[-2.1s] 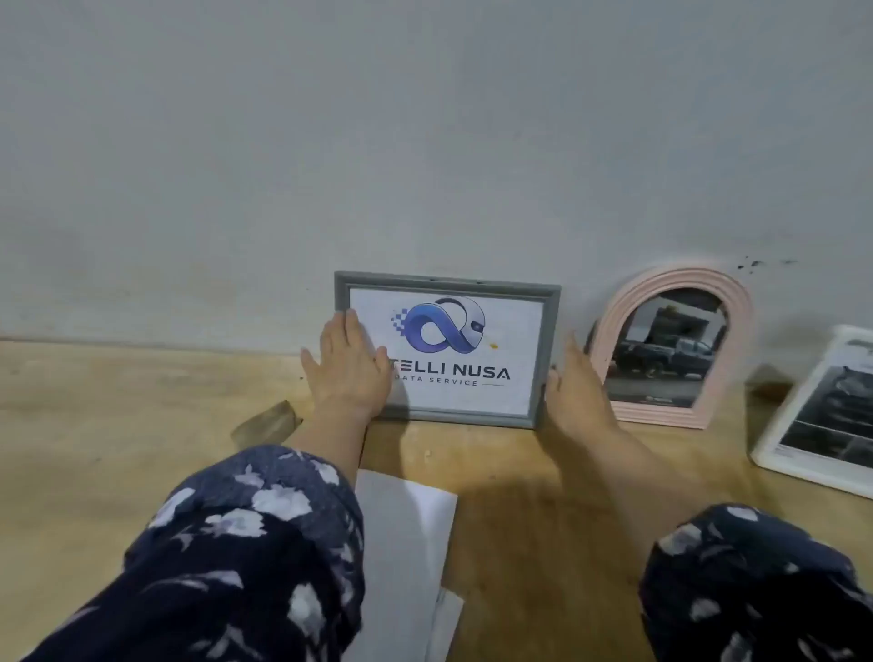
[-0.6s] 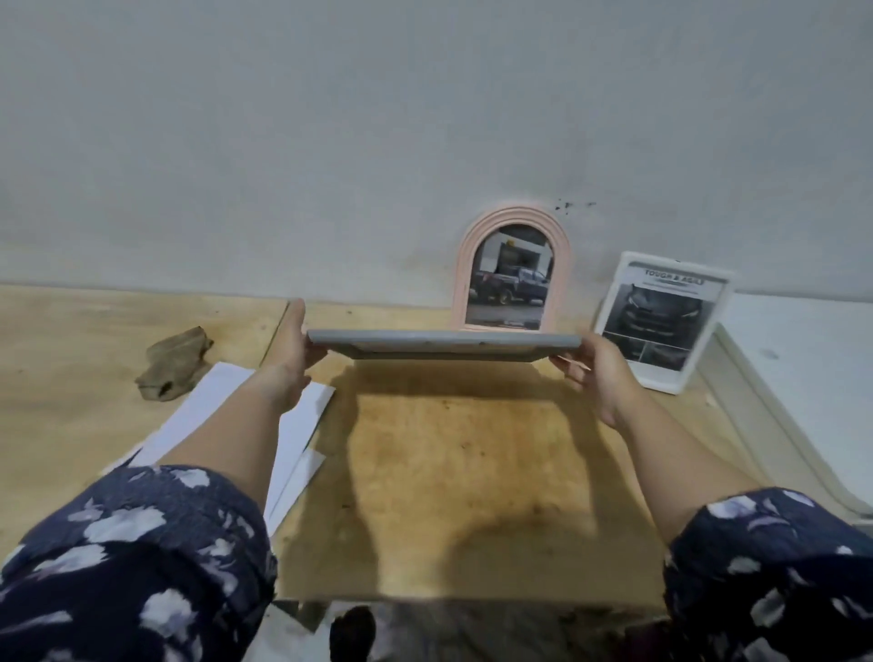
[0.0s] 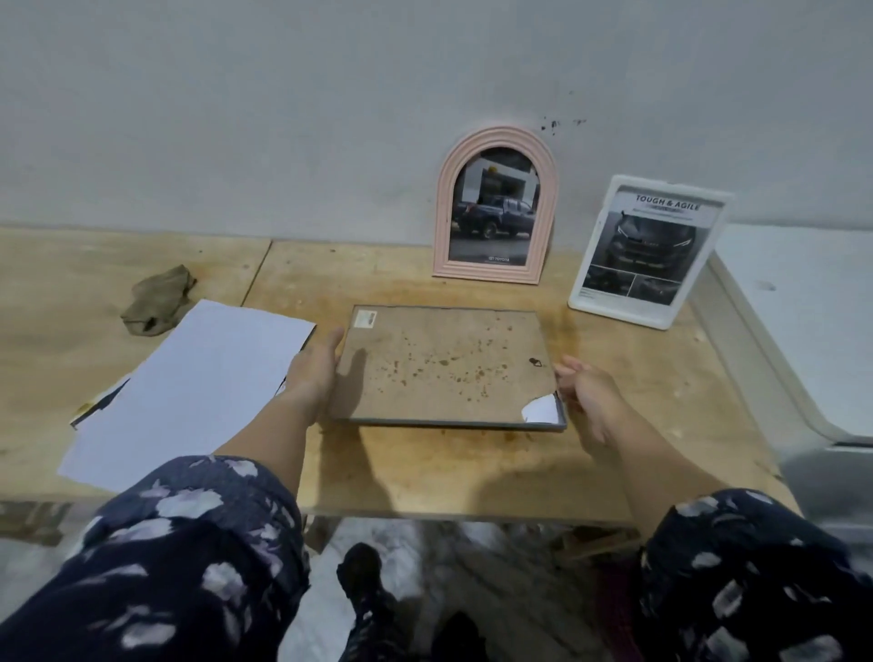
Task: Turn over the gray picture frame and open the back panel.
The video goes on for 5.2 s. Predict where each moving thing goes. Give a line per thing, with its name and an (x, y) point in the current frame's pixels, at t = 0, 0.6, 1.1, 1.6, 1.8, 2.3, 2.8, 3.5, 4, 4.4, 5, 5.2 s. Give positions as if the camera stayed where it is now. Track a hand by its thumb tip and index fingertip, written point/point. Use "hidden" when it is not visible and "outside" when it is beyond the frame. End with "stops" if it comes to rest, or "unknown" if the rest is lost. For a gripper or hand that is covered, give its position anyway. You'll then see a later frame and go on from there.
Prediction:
gray picture frame: (447, 369) (444, 373) (441, 382) (440, 381) (440, 382) (438, 383) (443, 381) (442, 384) (441, 384) (441, 389) (440, 401) (440, 401)
brown speckled back panel: (446, 364) (448, 371) (448, 377) (445, 374) (446, 373) (445, 374) (448, 370) (448, 370) (447, 370) (449, 372) (448, 384) (444, 383)
left hand: (341, 326)/(347, 351) (446, 370)/(427, 343) (544, 404)/(527, 359) (544, 400)/(528, 365) (537, 397)/(530, 364) (531, 401)/(528, 363) (511, 331)/(498, 305) (527, 349)/(502, 311) (526, 349)/(494, 314) (527, 339)/(496, 312) (454, 299)/(456, 304) (437, 309)/(442, 314)
right hand: (564, 393)/(564, 363) (555, 408)/(555, 395) (551, 410)/(553, 403) (557, 403)/(557, 396) (554, 397)/(550, 382) (554, 374)/(546, 355) (550, 368)/(543, 345) (558, 364)/(535, 346) (559, 368)/(537, 347) (558, 367)/(538, 348) (538, 356)/(534, 353) (536, 361)/(527, 349)

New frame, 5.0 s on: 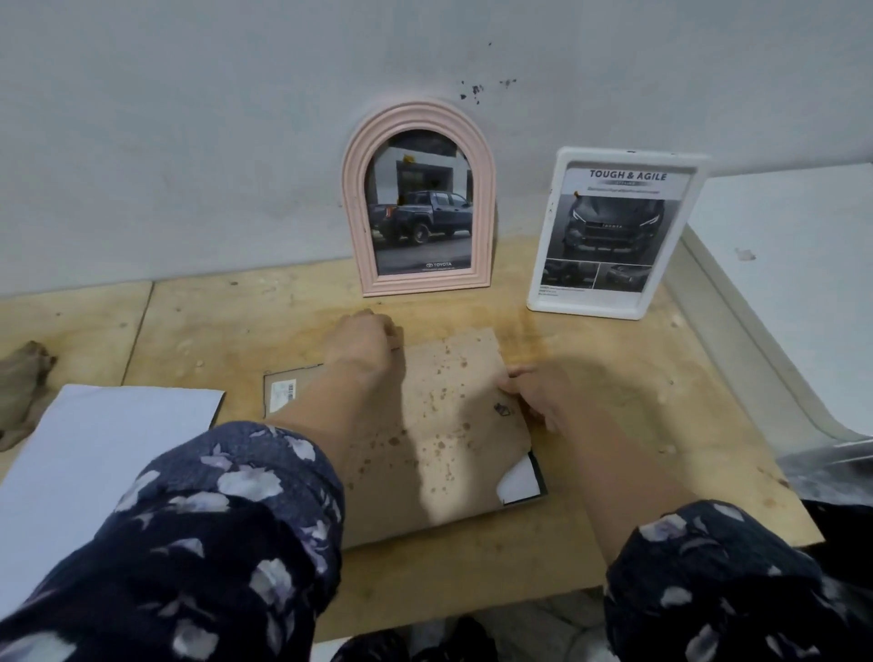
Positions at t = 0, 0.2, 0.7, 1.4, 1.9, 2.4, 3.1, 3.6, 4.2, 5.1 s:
brown speckled back panel: (398, 437) (394, 436) (393, 438) (389, 441) (386, 440) (385, 441) (380, 444) (384, 441) stops
left hand: (388, 331)/(393, 333) (370, 343)/(378, 348) (367, 346)/(380, 354) (418, 401)/(397, 343) (411, 407)/(389, 335) (408, 386)/(383, 340) (312, 363)/(264, 366) (307, 364)/(247, 367) (287, 349)/(260, 356) (258, 391)/(256, 394)
right hand: (500, 382)/(495, 377) (498, 389)/(485, 375) (498, 399)/(482, 369) (492, 398)/(480, 371) (475, 390)/(491, 352) (424, 352)/(391, 346) (347, 359)/(387, 347) (312, 386)/(346, 361) (314, 382)/(348, 358) (329, 362)/(354, 360)

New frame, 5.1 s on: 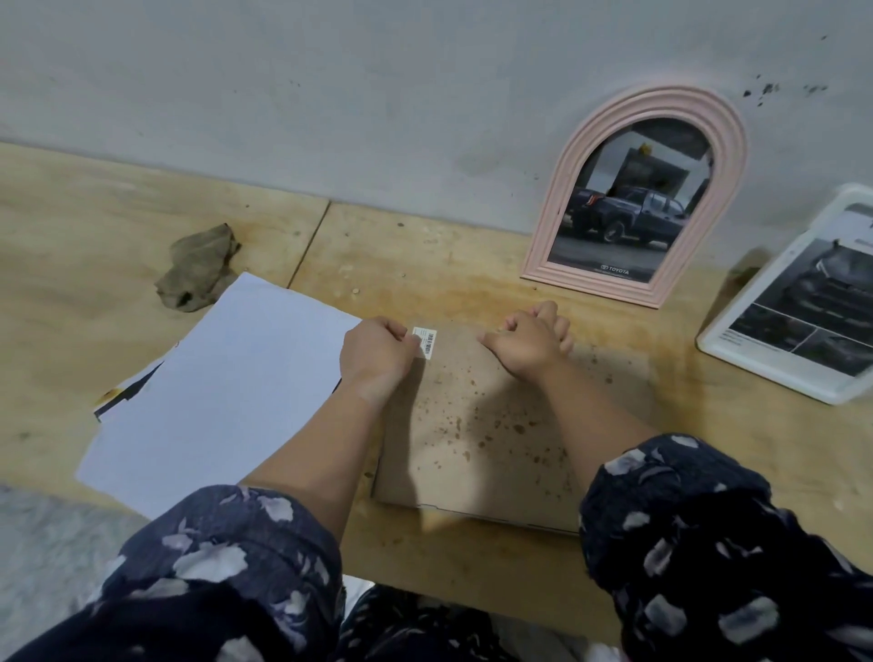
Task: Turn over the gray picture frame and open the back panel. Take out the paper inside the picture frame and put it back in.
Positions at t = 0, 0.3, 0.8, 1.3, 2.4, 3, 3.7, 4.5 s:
brown speckled back panel: (518, 427) (518, 421) (500, 407) (504, 384) (786, 576) (784, 555) (788, 523) (788, 523)
white paper sheet with logo: hidden hidden (598, 606) (598, 606) (598, 606) (598, 606) (591, 550) (561, 493)
left hand: (409, 335)/(406, 336) (417, 348)/(405, 346) (409, 337)/(392, 326) (402, 314)/(404, 283) (791, 602)/(787, 523) (725, 528)/(727, 469) (470, 439)/(426, 406) (453, 422)/(409, 383)
right hand: (479, 330)/(499, 336) (477, 324)/(497, 329) (610, 360)/(635, 346) (653, 364)/(668, 350) outside outside (627, 475)/(657, 463) (641, 461)/(649, 456)

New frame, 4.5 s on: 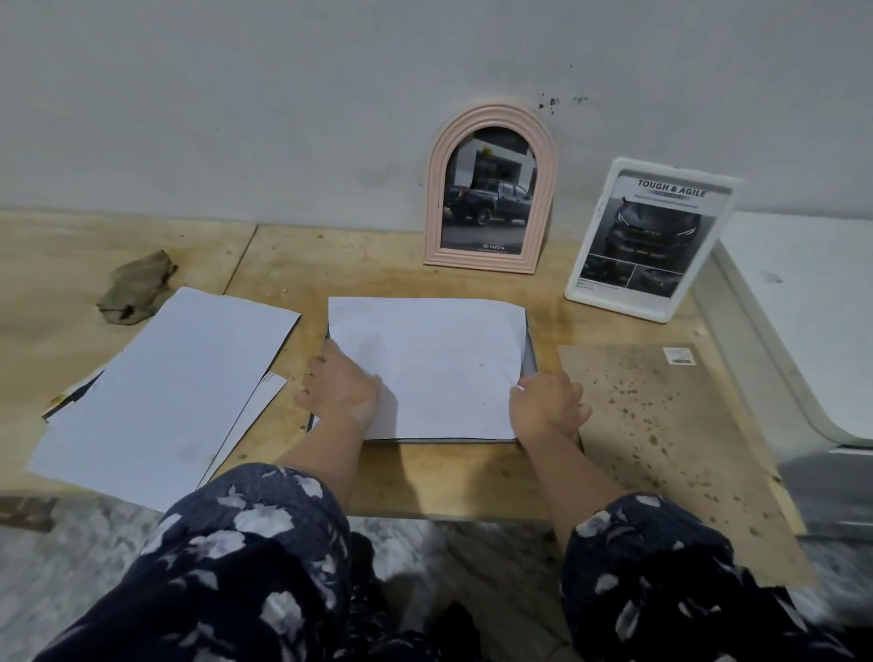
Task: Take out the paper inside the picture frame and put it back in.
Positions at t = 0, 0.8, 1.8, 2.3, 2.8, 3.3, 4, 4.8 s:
white paper sheet with logo: (427, 369) (222, 368) outside outside outside stops
white paper sheet: (170, 392) (170, 392) (170, 392) (170, 392) (111, 396) (152, 398) (291, 322) (436, 363)
left hand: (372, 374)/(333, 350) (118, 387)/(101, 391) outside outside (24, 397)/(51, 382) (109, 391)/(95, 371) (221, 272)/(233, 277) (406, 388)/(396, 361)
right hand: (524, 381)/(533, 380) (340, 324)/(335, 316) (51, 332)/(54, 319) (45, 367)/(48, 346) (198, 352)/(194, 337) (237, 360)/(280, 332) (404, 303)/(462, 289) (534, 367)/(531, 373)

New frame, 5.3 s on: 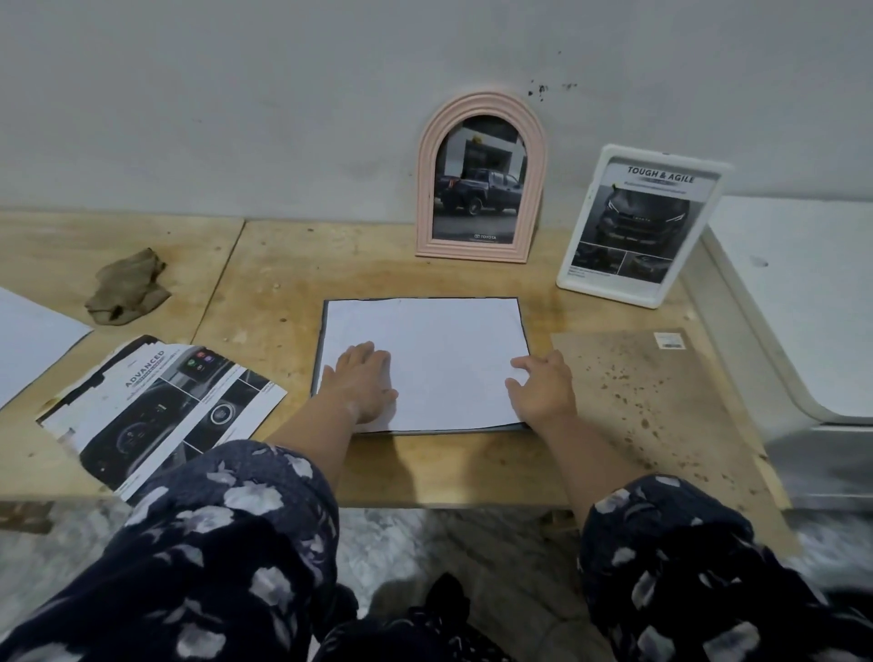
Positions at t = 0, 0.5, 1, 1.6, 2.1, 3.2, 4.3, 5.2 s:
brown speckled back panel: (657, 423) (657, 423) (639, 430) (639, 442) (584, 384) (434, 355) stops
white paper sheet: (421, 363) (422, 363) (438, 335) (438, 335) (438, 335) (438, 335) hidden hidden
left hand: (392, 385)/(384, 351) (434, 360)/(430, 329) (597, 388)/(599, 360) (617, 353)/(595, 327) (510, 305)/(488, 295) (331, 348)/(313, 345) (367, 402)/(328, 365) (355, 422)/(320, 361)
right hand: (513, 374)/(517, 358) (570, 386)/(563, 374) (724, 527)/(744, 511) (735, 552)/(809, 572) (709, 436)/(734, 431) (502, 297)/(541, 283) (471, 330)/(517, 295) (367, 419)/(390, 349)

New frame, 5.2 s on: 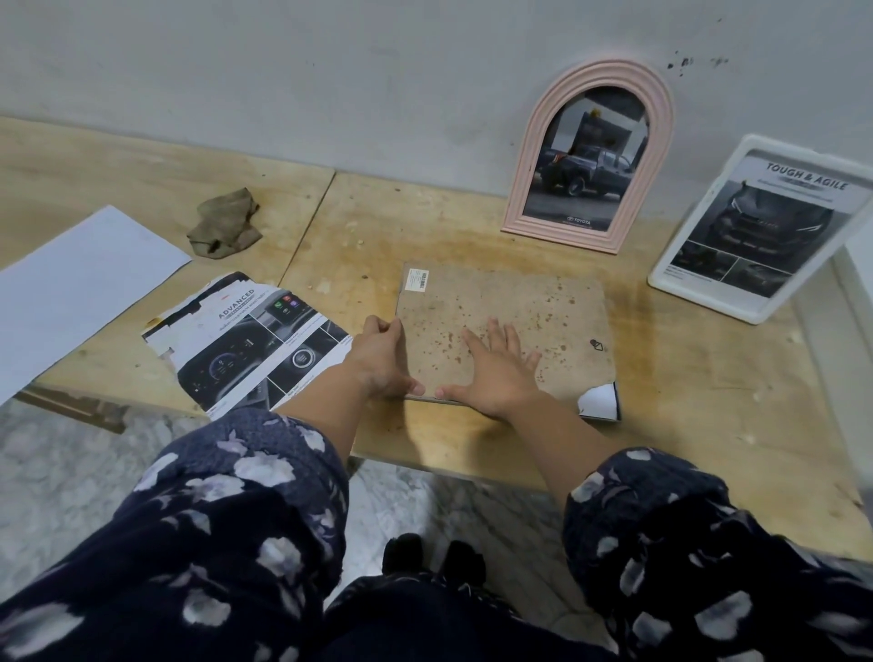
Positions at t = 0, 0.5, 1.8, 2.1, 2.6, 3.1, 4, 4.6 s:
left hand: (424, 389)/(395, 323) (417, 379)/(417, 310) (495, 400)/(498, 324) (500, 391)/(498, 325) (535, 378)/(552, 308) (530, 375)/(553, 302) (523, 362)/(533, 278) (505, 343)/(481, 272)
right hand: (437, 388)/(466, 323) (460, 387)/(471, 325) (505, 397)/(533, 340) (570, 373)/(592, 339) (585, 393)/(592, 342) (595, 361)/(596, 312) (560, 354)/(566, 287) (571, 347)/(567, 285)

